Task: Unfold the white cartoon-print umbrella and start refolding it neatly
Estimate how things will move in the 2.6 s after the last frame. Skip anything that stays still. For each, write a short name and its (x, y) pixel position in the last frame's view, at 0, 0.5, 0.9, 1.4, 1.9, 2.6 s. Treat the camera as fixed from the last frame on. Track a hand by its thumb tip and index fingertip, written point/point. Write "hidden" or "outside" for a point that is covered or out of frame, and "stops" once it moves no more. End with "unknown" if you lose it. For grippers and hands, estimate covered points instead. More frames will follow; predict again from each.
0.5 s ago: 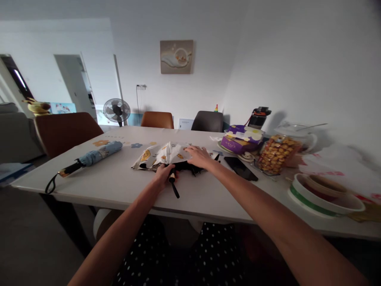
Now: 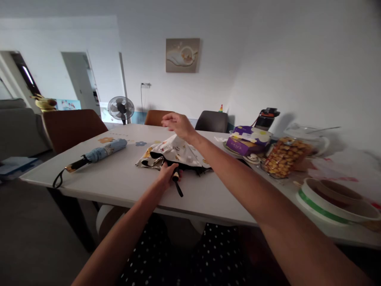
white cartoon-print umbrella: (174, 155) (174, 153) (175, 152) (167, 156) (166, 153) (174, 152)
left hand: (179, 164)/(176, 161) (178, 162)/(177, 162) (179, 163)/(178, 162) (165, 153)/(175, 156) (175, 158)/(180, 159) (173, 157)/(175, 160)
right hand: (165, 123)/(164, 122) (199, 166)/(196, 160) (180, 127)/(182, 131) (173, 146)/(173, 144) (181, 155)/(175, 157) (186, 158)/(178, 150)

